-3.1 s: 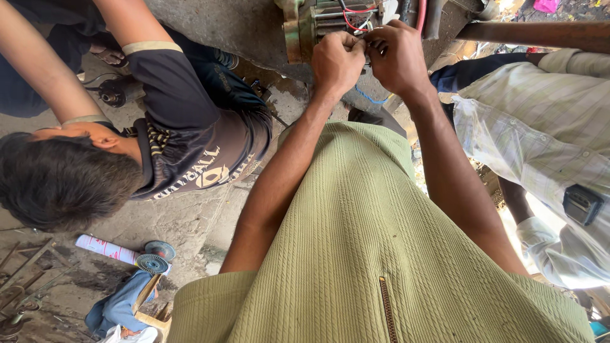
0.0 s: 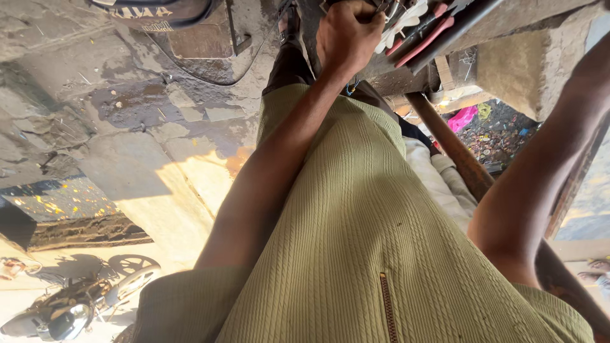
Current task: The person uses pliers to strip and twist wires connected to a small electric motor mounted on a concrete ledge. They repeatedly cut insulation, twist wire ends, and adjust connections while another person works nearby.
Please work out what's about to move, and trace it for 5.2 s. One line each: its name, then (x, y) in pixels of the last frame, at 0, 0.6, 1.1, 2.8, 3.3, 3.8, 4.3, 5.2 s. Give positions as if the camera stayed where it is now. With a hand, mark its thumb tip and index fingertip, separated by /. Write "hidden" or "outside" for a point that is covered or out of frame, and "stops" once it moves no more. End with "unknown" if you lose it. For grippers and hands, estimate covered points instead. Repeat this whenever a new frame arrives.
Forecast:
green tester screwdriver: hidden (445, 1) (439, 4) hidden hidden hidden (407, 12) (452, 7)
bunch of motor wires: (381, 8) outside outside hidden hidden (386, 11) (381, 16) (382, 20)
left hand: (381, 11)/(376, 14) (394, 3)/(389, 10) (392, 6)/(388, 12) (387, 16)/(382, 27) (384, 16)/(374, 32) (379, 20)/(372, 27) (370, 36)/(366, 42) (376, 32)/(367, 38)

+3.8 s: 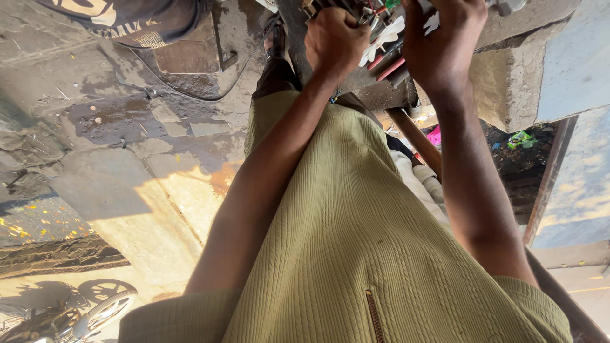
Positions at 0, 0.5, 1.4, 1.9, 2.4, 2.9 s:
green tester screwdriver: hidden (392, 6) outside (437, 5) (469, 70) (393, 44)
bunch of motor wires: (369, 15) (364, 20) (365, 23) (368, 23) (368, 25) (376, 26)
left hand: (362, 24)/(356, 30) (355, 38)/(351, 44) (360, 35)/(352, 40) (360, 34)/(355, 41) (359, 35)/(356, 40) (368, 38)/(367, 42)

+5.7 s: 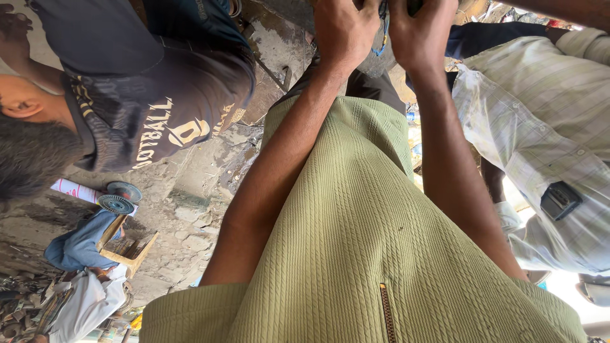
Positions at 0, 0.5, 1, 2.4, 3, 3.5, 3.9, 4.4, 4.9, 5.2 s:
bunch of motor wires: hidden hidden hidden outside outside (309, 26) (312, 23) (307, 34) (309, 27) (312, 26)
left hand: outside outside/(374, 1) outside/(364, 8) outside (364, 23)/(362, 5) (334, 44)/(328, 31) (337, 49)/(332, 40) (336, 49)/(333, 41) (340, 47)/(333, 38) (342, 43)/(336, 35)
right hand: outside/(408, 5) outside outside/(405, 1) outside (374, 8)/outside (339, 34)/(342, 33) outside/(366, 1) outside outside outside

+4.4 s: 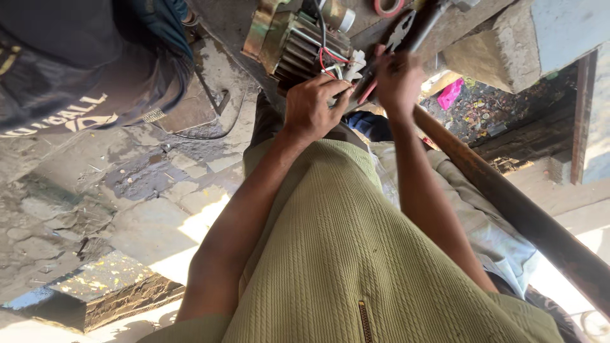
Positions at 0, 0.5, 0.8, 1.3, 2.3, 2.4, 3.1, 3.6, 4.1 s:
red-handled pliers: (387, 50) (390, 40) (419, 35) (533, 25) (399, 80) (397, 84) (397, 81) (395, 84) (392, 96)
bunch of motor wires: (330, 71) (331, 66) (333, 66) (329, 61) (336, 58) (335, 57) (334, 59) stops
left hand: (349, 92)/(348, 85) (350, 92)/(346, 83) (352, 89)/(349, 82) (347, 85)/(345, 77) stops
right hand: (379, 41)/(394, 42) (370, 61)/(387, 54) (393, 58)/(406, 42) (528, 55)/(530, 36) (423, 91)/(405, 83) (415, 98)/(404, 92) (413, 92)/(403, 83) (419, 94)/(403, 93) (407, 120)/(403, 114)

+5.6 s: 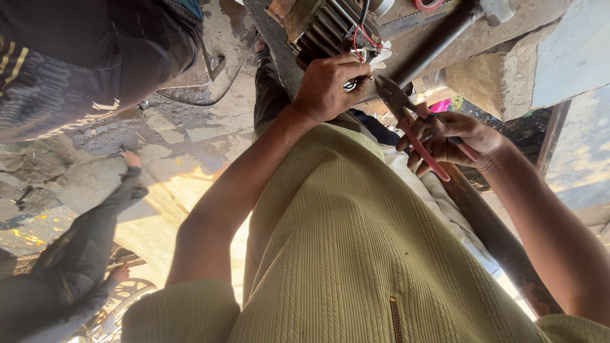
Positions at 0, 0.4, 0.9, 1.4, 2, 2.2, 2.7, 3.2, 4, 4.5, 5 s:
red-handled pliers: (412, 116) (416, 95) (410, 101) (422, 102) (424, 91) (423, 90) (417, 111) (424, 94) (418, 100) (419, 100) (409, 114)
bunch of motor wires: (359, 53) (361, 53) (362, 52) (365, 49) (370, 49) (369, 49) (369, 49) (370, 50) (368, 49) (361, 58) (355, 65)
right hand: (439, 127)/(414, 133) (427, 114)/(421, 102) (417, 120)/(417, 113) (425, 125)/(423, 115) (443, 108)/(430, 100) (443, 109)/(432, 98) (425, 134)/(415, 131) (432, 116)/(429, 101) (432, 116)/(425, 109) (428, 121)/(427, 111) (417, 129)/(408, 120)

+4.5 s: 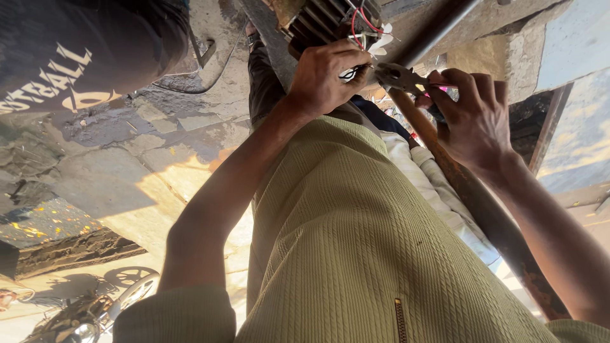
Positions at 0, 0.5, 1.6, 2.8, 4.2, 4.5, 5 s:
red-handled pliers: (421, 85) (410, 99) (413, 100) (426, 92) (424, 85) (430, 86) (415, 101)
bunch of motor wires: (360, 41) (354, 49) (358, 42) (375, 37) (374, 38) (368, 37) (357, 43)
right hand: (430, 107)/(429, 96) (418, 115)/(410, 106) (441, 119)/(416, 118) (456, 97)/(451, 123) (436, 99)/(427, 94) (430, 117)/(433, 99) (415, 130)/(416, 104)

